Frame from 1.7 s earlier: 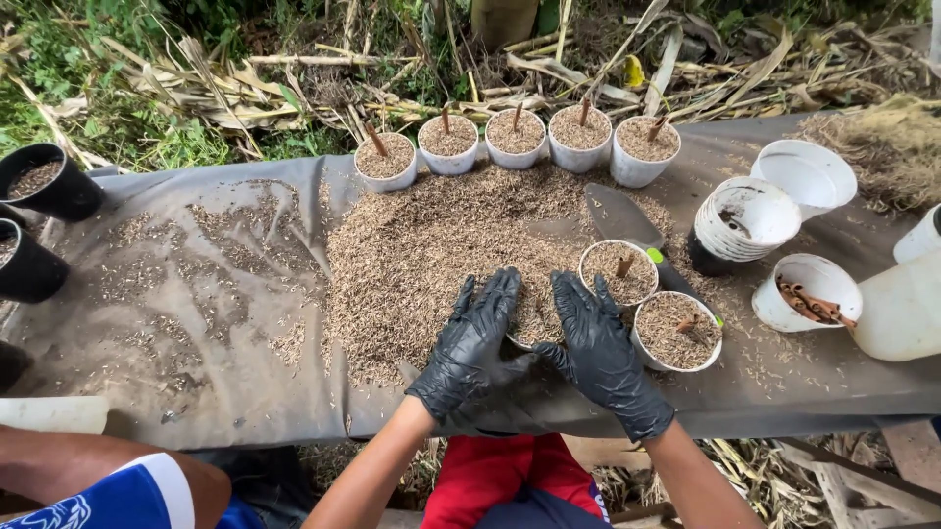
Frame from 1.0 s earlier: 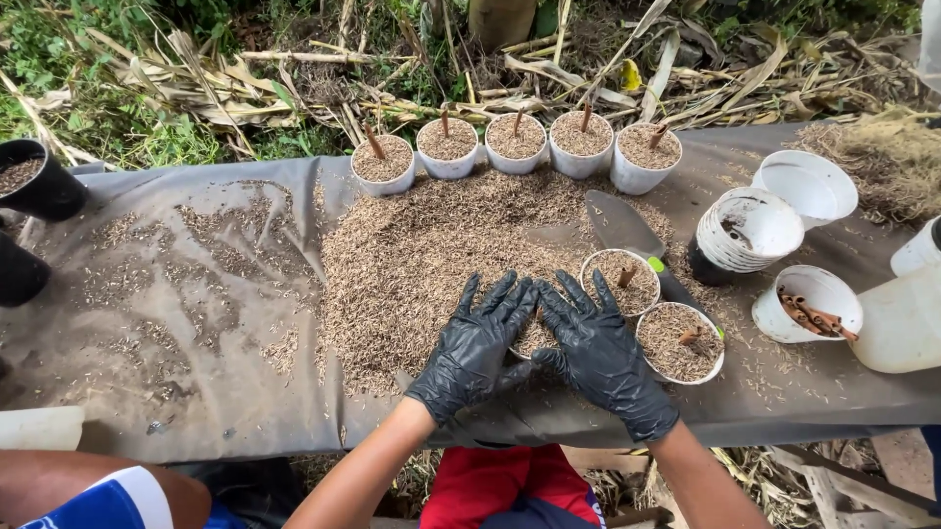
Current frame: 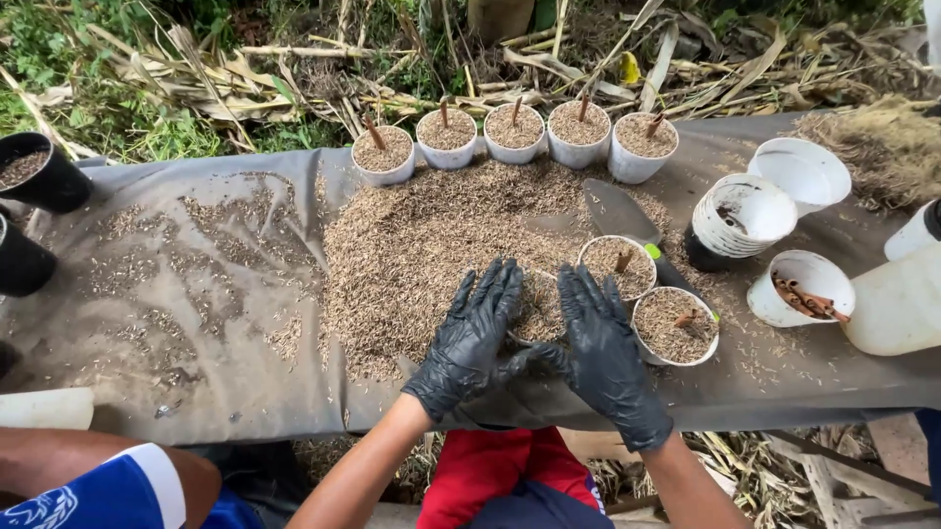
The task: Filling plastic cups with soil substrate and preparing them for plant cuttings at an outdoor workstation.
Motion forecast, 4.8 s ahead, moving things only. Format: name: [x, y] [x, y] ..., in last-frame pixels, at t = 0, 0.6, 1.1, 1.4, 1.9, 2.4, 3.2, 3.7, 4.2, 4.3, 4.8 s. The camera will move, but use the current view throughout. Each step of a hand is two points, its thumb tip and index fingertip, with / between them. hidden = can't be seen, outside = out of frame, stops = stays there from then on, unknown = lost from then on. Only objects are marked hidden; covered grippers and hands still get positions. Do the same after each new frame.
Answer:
left hand: [533, 377]/[522, 277] [520, 352]/[533, 325] [512, 341]/[536, 324] [527, 343]/[532, 317] [527, 333]/[510, 281] [542, 380]/[549, 329] [544, 377]/[544, 330] [543, 372]/[547, 325] [542, 374]/[534, 318] [532, 368]/[519, 297] [541, 358]/[531, 277]
right hand: [530, 354]/[554, 281] [536, 393]/[531, 357] [543, 369]/[543, 332] [550, 369]/[549, 333] [551, 366]/[546, 330] [547, 373]/[547, 319] [551, 356]/[547, 322] [562, 346]/[545, 324] [550, 353]/[550, 311] [547, 354]/[558, 291] [535, 355]/[535, 293]

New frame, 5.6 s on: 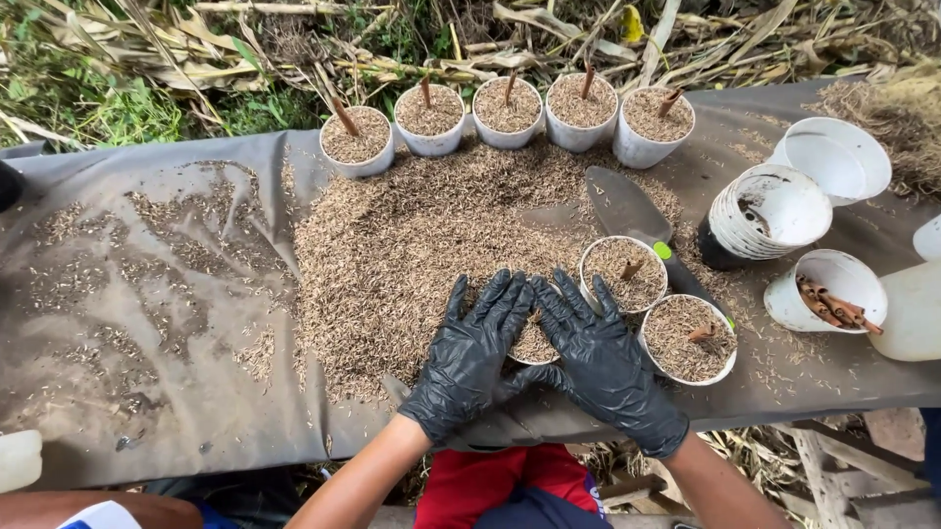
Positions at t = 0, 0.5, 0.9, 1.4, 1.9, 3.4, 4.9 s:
left hand: [530, 351]/[540, 292] [542, 385]/[524, 283] [544, 375]/[542, 290] [549, 370]/[544, 292] [524, 385]/[532, 337] [539, 375]/[522, 291] [562, 366]/[508, 288]
right hand: [551, 340]/[526, 298] [533, 390]/[556, 294] [544, 369]/[542, 306] [568, 349]/[546, 304] [540, 387]/[535, 342] [531, 379]/[537, 308] [582, 396]/[608, 323]

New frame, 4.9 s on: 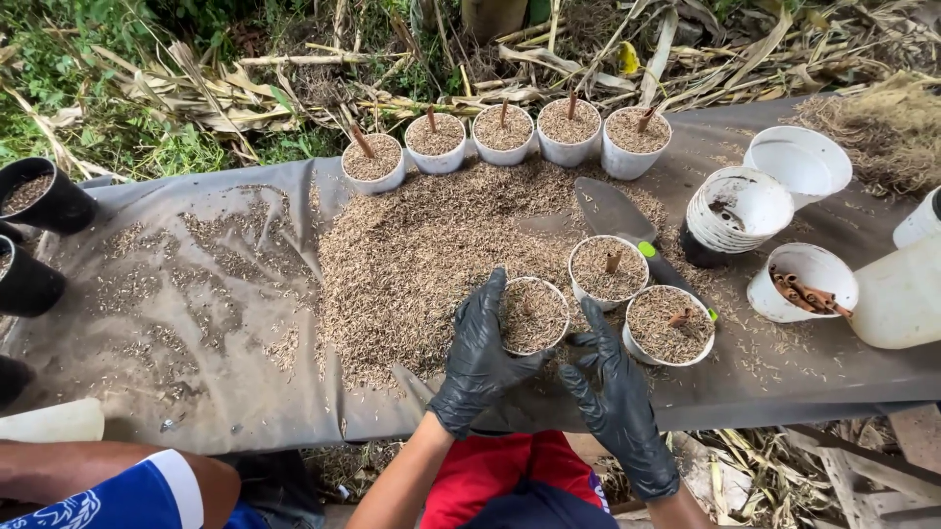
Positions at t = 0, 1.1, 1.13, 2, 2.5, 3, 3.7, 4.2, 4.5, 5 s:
white plastic cup with substrate and cutting: [531, 316] [531, 353] [531, 353] [526, 361] [437, 221] [390, 100] [391, 107] stops
left hand: [550, 345]/[499, 274] [550, 383]/[502, 301] [551, 384]/[502, 302] [548, 398]/[505, 307] [472, 250]/[401, 169] [423, 103]/[354, 58] [418, 115]/[360, 75] [417, 119]/[353, 70] [416, 113]/[349, 61] [413, 115]/[356, 69]
right hand: [564, 365]/[588, 302] [546, 380]/[547, 304] [548, 381]/[547, 305] [549, 388]/[543, 307] [563, 365]/[566, 314] [556, 360]/[568, 316] [556, 362]/[563, 323] stops

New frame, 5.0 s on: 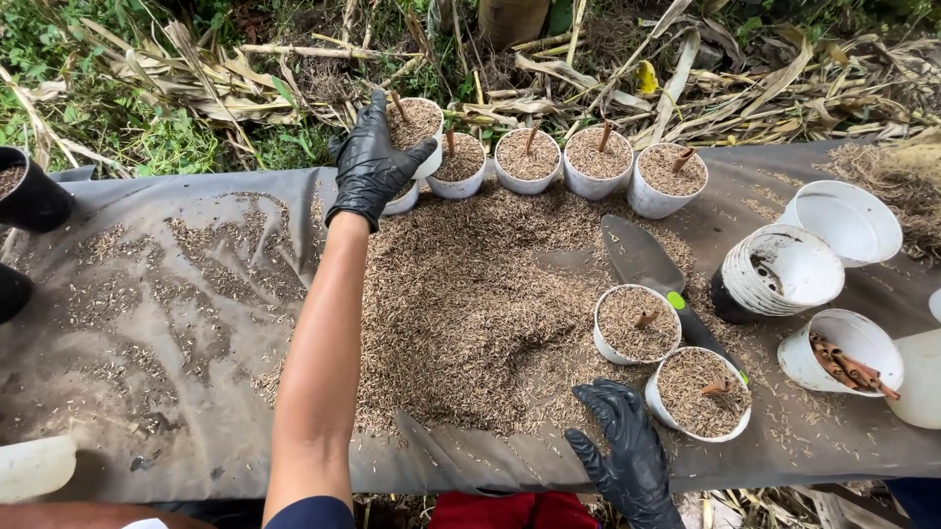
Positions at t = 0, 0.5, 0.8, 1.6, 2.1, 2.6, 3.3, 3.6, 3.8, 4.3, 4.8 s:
white plastic cup with substrate and cutting: [701, 395] [701, 395] [701, 395] [701, 395] [701, 395] [701, 395] [701, 395] [701, 395] [701, 395] [697, 398] [641, 427]
left hand: [433, 140]/[373, 84] [433, 142]/[382, 97] [436, 145]/[384, 94] [437, 139]/[402, 129] [438, 143]/[389, 96] [435, 144]/[390, 97] [415, 137]/[307, 76] [485, 314]/[423, 242] [530, 419]/[505, 363] [485, 467]/[462, 425] [482, 468]/[453, 410]
right hand: [569, 424]/[582, 386] [567, 425]/[581, 387] [567, 424]/[582, 389] [567, 426]/[586, 388] [605, 430]/[617, 394] [571, 431]/[592, 389] [572, 429]/[586, 394] [574, 431]/[581, 400] [602, 478]/[612, 438] [659, 431]/[775, 366] [608, 473]/[676, 386]

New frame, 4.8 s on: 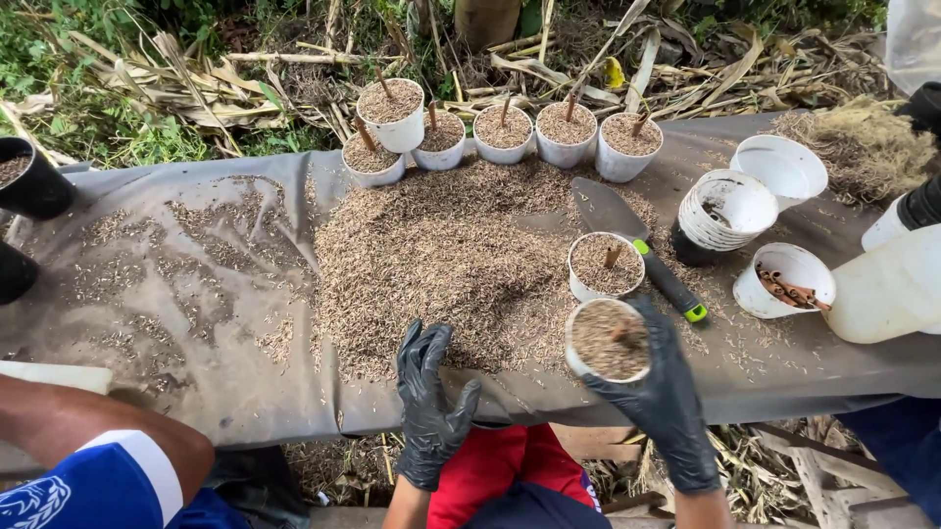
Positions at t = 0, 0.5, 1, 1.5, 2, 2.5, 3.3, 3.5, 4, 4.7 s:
white plastic cup with substrate and cutting: [610, 341] [529, 318] stops
white plastic cup with substrate and cutting: [606, 266] [606, 266] [604, 265] [615, 266] [615, 266] [615, 266] [615, 266] [621, 262] [655, 259] [654, 258]
garden trowel with black and green handle: [632, 238] [632, 238] [632, 238] [632, 238] [651, 220] [700, 198] [588, 290] [603, 303] [642, 312] [594, 276]
right hand: [583, 380]/[638, 301] [518, 365]/[559, 281] [582, 295]/[645, 231] [659, 282]/[688, 254] [685, 268]/[703, 261] [730, 267]/[742, 249] [635, 349]/[623, 321] [656, 370]/[650, 336] [683, 396]/[692, 354] [649, 317]/[654, 305]

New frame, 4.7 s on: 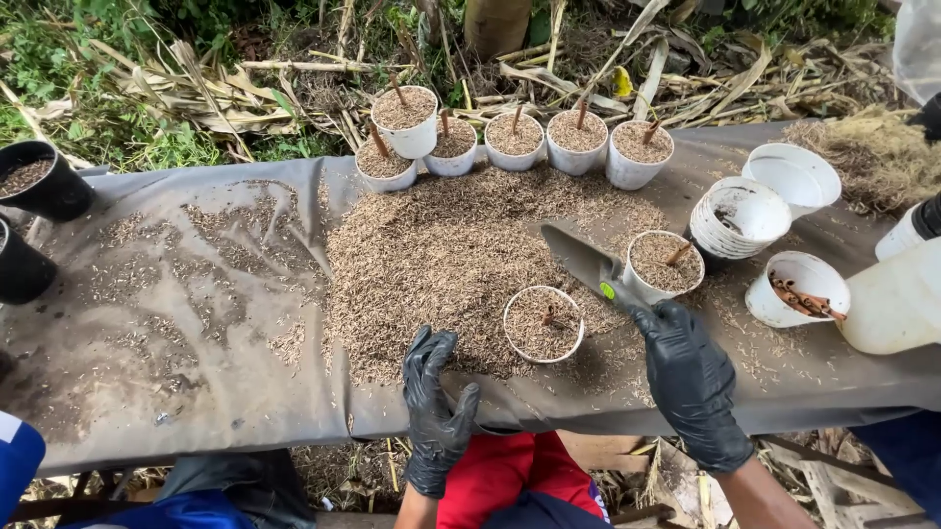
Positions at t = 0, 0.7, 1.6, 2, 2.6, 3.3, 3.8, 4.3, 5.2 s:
garden trowel with black and green handle: [603, 284] [595, 278] [638, 308] [644, 323] [664, 331] [676, 324] [667, 330] [667, 319] [662, 308]
left hand: [470, 382]/[450, 338] [469, 382]/[449, 339] [470, 381]/[450, 338] [471, 379]/[451, 338] [514, 375]/[483, 316] [562, 357]/[527, 291] [568, 354]/[525, 282] [574, 351]/[528, 277] [578, 347]/[527, 274]
right hand: [659, 325]/[664, 313] [642, 323]/[639, 294] [725, 361]/[723, 323] [741, 384]/[734, 333] [776, 386]/[748, 340] [784, 380]/[803, 326] [783, 364]/[718, 341] [772, 359]/[734, 324] [763, 357]/[740, 316]

